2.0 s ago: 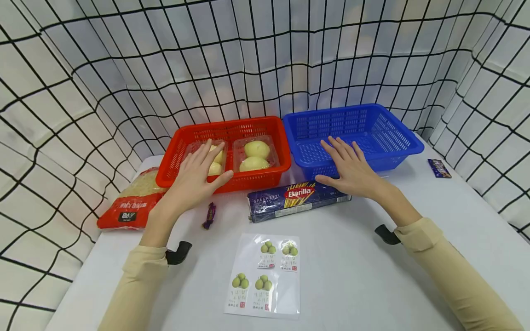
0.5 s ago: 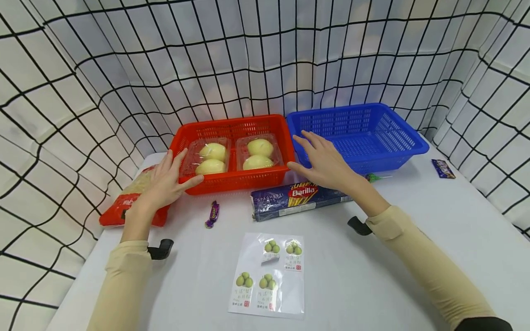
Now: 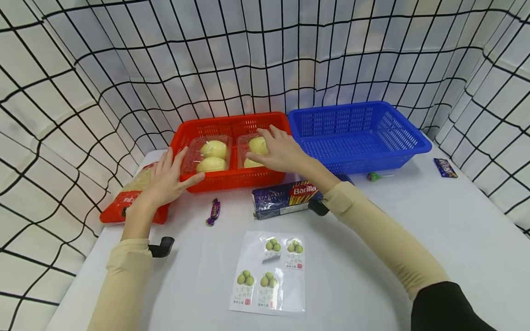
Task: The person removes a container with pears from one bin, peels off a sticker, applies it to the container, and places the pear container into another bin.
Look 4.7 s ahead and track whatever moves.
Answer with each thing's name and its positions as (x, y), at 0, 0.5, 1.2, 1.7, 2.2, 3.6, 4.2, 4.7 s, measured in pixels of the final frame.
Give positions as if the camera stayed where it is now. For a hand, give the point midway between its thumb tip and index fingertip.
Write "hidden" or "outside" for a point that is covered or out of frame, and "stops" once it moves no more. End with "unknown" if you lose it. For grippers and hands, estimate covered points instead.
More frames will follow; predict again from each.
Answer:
clear plastic container of two pears: (256, 152) (258, 153) (257, 152) (255, 152) (255, 150) (263, 135) (298, 154) (329, 179)
right hand: (244, 143) (235, 144) (234, 148) (233, 147) (233, 146) (241, 123) (280, 146) (314, 178)

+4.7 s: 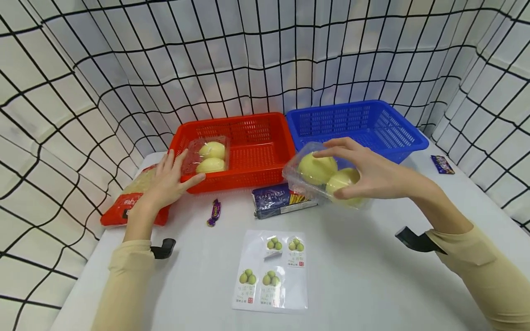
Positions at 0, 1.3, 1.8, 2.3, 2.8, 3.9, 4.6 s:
clear plastic container of two pears: (328, 177) (338, 222) (339, 221) (342, 222) (344, 221) (344, 216) (344, 216)
right hand: (314, 176) (325, 229) (328, 229) (330, 229) (330, 228) (318, 217) (263, 241)

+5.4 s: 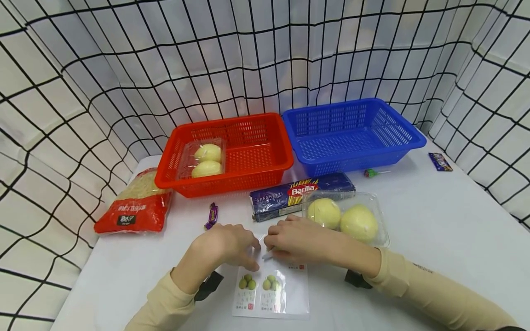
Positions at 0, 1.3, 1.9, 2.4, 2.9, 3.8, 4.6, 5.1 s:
white sticker with pear picture: (269, 255) (269, 237) (280, 214) (303, 192) (331, 205) (340, 218) (342, 227) (342, 228)
left hand: (247, 261) (243, 260) (250, 259) (253, 259) (259, 253) stops
right hand: (263, 251) (263, 238) (274, 218) (293, 197) (323, 211) (335, 225) (329, 229) (332, 228)

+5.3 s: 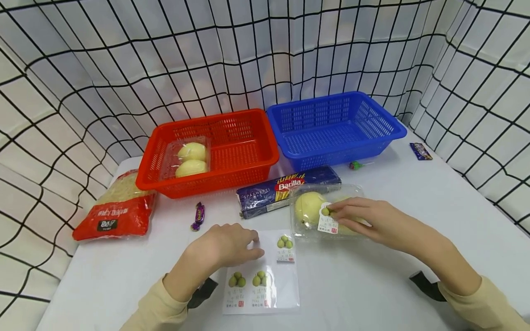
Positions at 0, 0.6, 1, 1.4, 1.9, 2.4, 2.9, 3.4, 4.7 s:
clear plastic container of two pears: (328, 212) (328, 212) (328, 212) (328, 212) (332, 213) (331, 211) (329, 210) (337, 214) (319, 121)
white sticker with pear picture: (329, 219) (326, 222) (328, 221) (330, 218) (330, 218) (330, 218) (330, 218) (337, 222) (315, 110)
left hand: (249, 251) (249, 251) (249, 251) (248, 250) (254, 204) (281, 163) (279, 168) (279, 169) unknown
right hand: (326, 223) (314, 221) (316, 219) (318, 210) (319, 213) (314, 211) (311, 211) (318, 214) (304, 105)

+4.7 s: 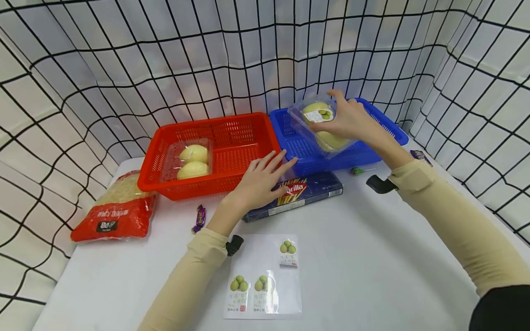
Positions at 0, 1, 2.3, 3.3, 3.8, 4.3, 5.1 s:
clear plastic container of two pears: (324, 126) (310, 139) stops
white sticker with pear picture: (320, 115) (293, 129) (292, 136) (297, 136) stops
right hand: (308, 110) (290, 122) (287, 133) (286, 149) (282, 154) (280, 157) (278, 150)

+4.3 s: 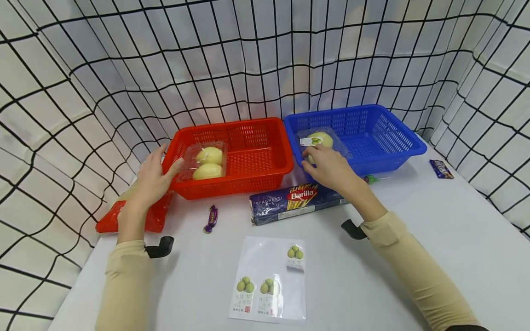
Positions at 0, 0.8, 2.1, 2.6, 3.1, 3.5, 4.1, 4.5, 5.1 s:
clear plastic container of two pears: (206, 162) (206, 162) (205, 163) (203, 163) (206, 162) (212, 161) (222, 158) (217, 145) (242, 143)
left hand: (170, 151) (164, 165) stops
right hand: (292, 161) (291, 154) (194, 142) (186, 151) (184, 155) (191, 152) (196, 145) (191, 130) (218, 128)

